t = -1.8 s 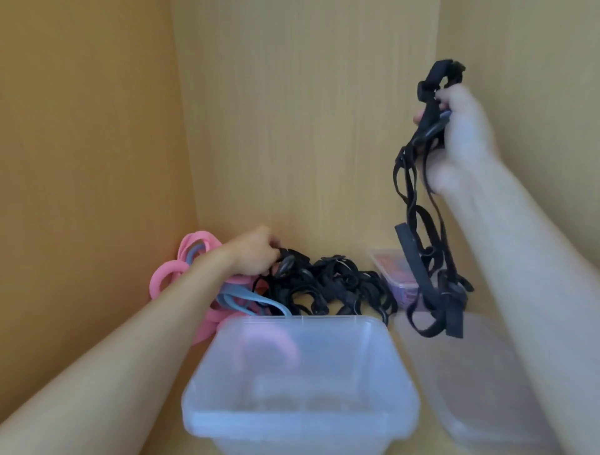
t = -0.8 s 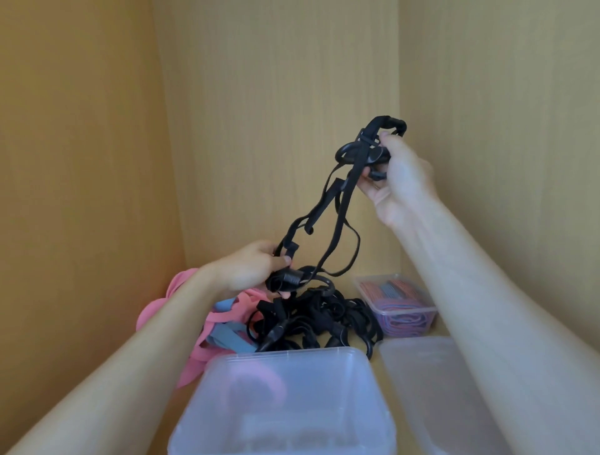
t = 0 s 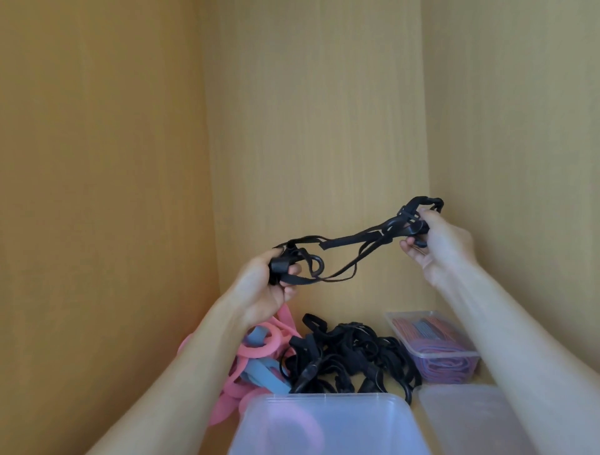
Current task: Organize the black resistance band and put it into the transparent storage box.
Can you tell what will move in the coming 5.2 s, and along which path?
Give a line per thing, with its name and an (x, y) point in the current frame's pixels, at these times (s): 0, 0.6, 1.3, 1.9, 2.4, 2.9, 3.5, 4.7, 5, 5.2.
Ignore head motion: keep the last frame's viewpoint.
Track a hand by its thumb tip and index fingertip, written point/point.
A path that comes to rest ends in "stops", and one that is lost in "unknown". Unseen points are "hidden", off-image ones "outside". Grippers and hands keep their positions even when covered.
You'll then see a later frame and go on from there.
black resistance band with hooks: (356, 242) (354, 255) (360, 255) (357, 250) (339, 257) (336, 303) (312, 299) (323, 260) (338, 248) (341, 233)
left hand: (285, 251)/(300, 255) (296, 245)/(298, 260) (300, 261)/(305, 275) (292, 269)/(284, 262) (240, 243)/(273, 258) (283, 233)/(283, 252) (253, 217)/(259, 230) (237, 199)/(247, 218) (252, 263)/(263, 261) (259, 259)/(265, 271)
right hand: (415, 210)/(412, 218) (411, 209)/(406, 225) (425, 212)/(422, 220) (426, 219)/(426, 232) (437, 221)/(436, 233) (382, 225)/(385, 238) (367, 285)/(365, 279) (422, 265)/(421, 273) (430, 207)/(415, 204) (410, 179)/(410, 175)

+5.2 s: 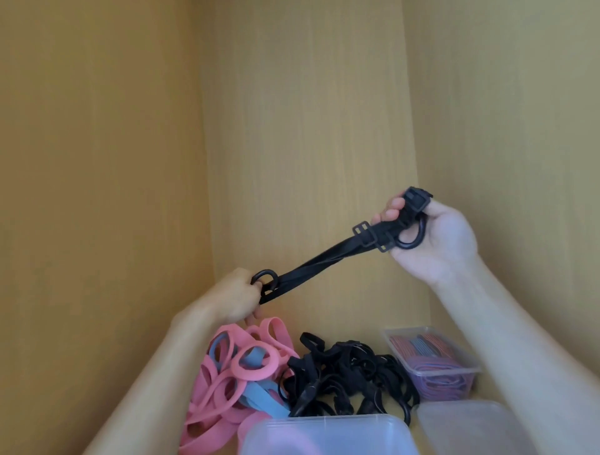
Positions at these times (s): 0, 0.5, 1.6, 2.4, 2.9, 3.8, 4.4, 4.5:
black resistance band with hooks: (337, 252) (344, 295) (305, 334) (318, 301) (365, 306) (341, 300) (314, 326) (322, 323)
left hand: (257, 279)/(262, 290) (271, 289)/(285, 285) (290, 234)/(292, 263) (298, 238)/(313, 248) (292, 246)/(281, 252) (289, 237)/(272, 241) (303, 220)/(308, 233) (308, 219)/(317, 238)
right hand: (402, 201)/(401, 197) (400, 220)/(391, 217) (327, 251)/(338, 272) (322, 261)/(312, 276) (348, 251)/(349, 274) (311, 254)/(325, 288) (275, 288)/(295, 320) (279, 283)/(306, 315)

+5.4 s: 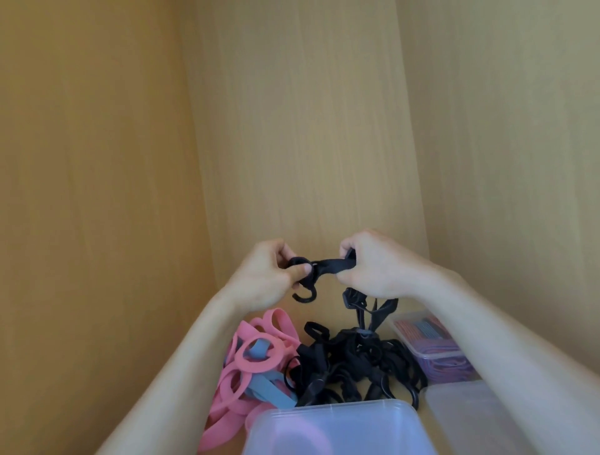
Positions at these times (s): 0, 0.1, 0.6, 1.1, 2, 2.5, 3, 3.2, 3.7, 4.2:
black resistance band with hooks: (330, 266) (324, 262) (284, 256) (322, 263) (303, 248) (262, 228) (241, 215) (268, 199) (309, 272) (299, 258)
left hand: (307, 265)/(295, 267) (297, 255)/(286, 258) (266, 207)/(263, 216) (315, 242)/(314, 253) (278, 230)/(268, 234) (215, 208)/(208, 213) (218, 185)/(231, 184) (246, 169)/(258, 173) (314, 254)/(302, 255) (293, 249)/(282, 249)
right hand: (336, 272)/(345, 275) (324, 276)/(339, 278) (274, 301)/(307, 306) (325, 278)/(337, 287) (312, 266)/(325, 276) (297, 235)/(286, 265) (278, 286)/(272, 294) (295, 278)/(289, 287) (348, 252)/(338, 250) (337, 253)/(326, 254)

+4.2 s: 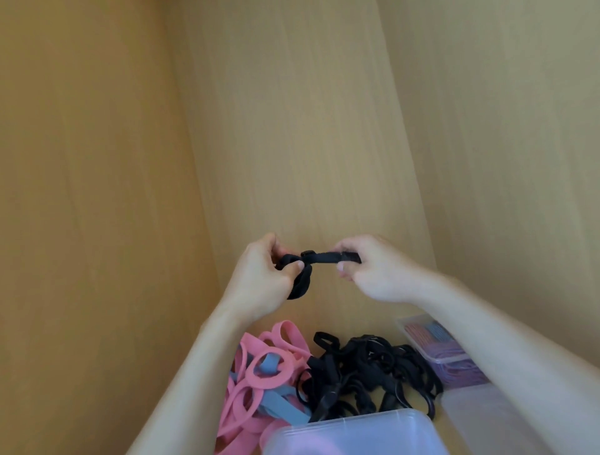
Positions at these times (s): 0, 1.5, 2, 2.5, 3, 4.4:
black resistance band with hooks: (302, 270) (278, 235) (320, 264) (322, 280) (320, 282) (316, 350)
left hand: (295, 261)/(285, 262) (253, 228)/(250, 240) (303, 235)/(308, 245) (309, 253)/(298, 269) (310, 250)/(304, 261) (251, 334)/(267, 326)
right hand: (339, 262)/(329, 264) (300, 276)/(301, 281) (309, 293)/(315, 291) (340, 265)/(309, 233) (319, 288)/(309, 239) (315, 347)/(297, 311)

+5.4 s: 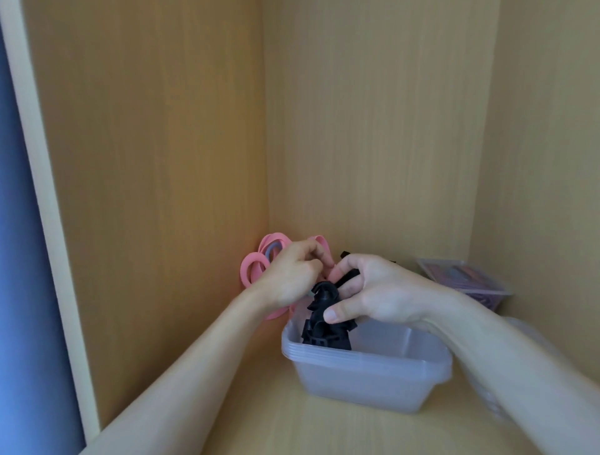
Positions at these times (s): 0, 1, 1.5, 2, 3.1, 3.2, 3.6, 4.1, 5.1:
black resistance band with hooks: (325, 321) (326, 323) (322, 325) (320, 330) (329, 336) (329, 336) (329, 324) stops
black resistance band with hooks: hidden hidden hidden hidden hidden hidden (368, 283) (368, 283) (371, 258)
right hand: (328, 323)/(330, 286) (331, 340)/(332, 308) (325, 327)/(320, 313) (342, 331)/(337, 334) (432, 250)/(415, 253) (426, 244)/(416, 248) (377, 257)/(369, 259) (392, 253)/(388, 255) (373, 230)/(362, 215)

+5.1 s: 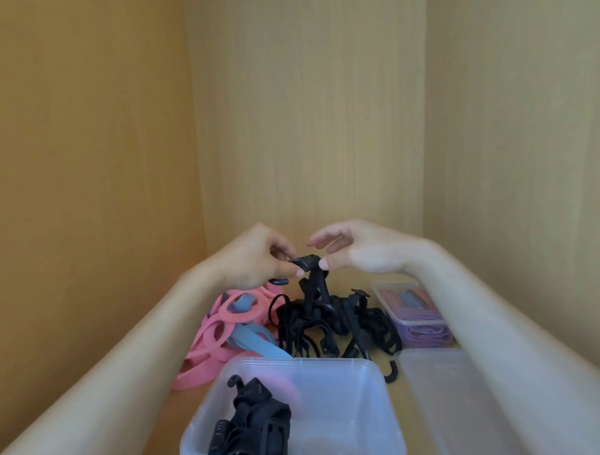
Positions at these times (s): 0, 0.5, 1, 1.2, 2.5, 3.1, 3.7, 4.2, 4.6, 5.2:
black resistance band with hooks: (317, 296) (328, 281) (323, 282) (326, 274) (304, 216) (324, 238) (326, 216) (306, 211) (299, 202) (299, 222)
left hand: (304, 271)/(304, 269) (279, 216)/(301, 236) (307, 296)/(312, 295) (299, 291)/(303, 290) (283, 249)/(278, 249) (303, 261)/(303, 256) (302, 261)/(299, 277) (267, 213)/(280, 223) (271, 200)/(278, 216) (247, 221)/(260, 227)
right hand: (317, 263)/(304, 246) (323, 231)/(323, 234) (332, 206)/(324, 211) (338, 202)/(329, 207) (384, 143)/(369, 148) (405, 129)/(391, 128) (445, 85)/(430, 85) (415, 97)/(413, 120) (401, 121)/(409, 145) (432, 94)/(444, 120)

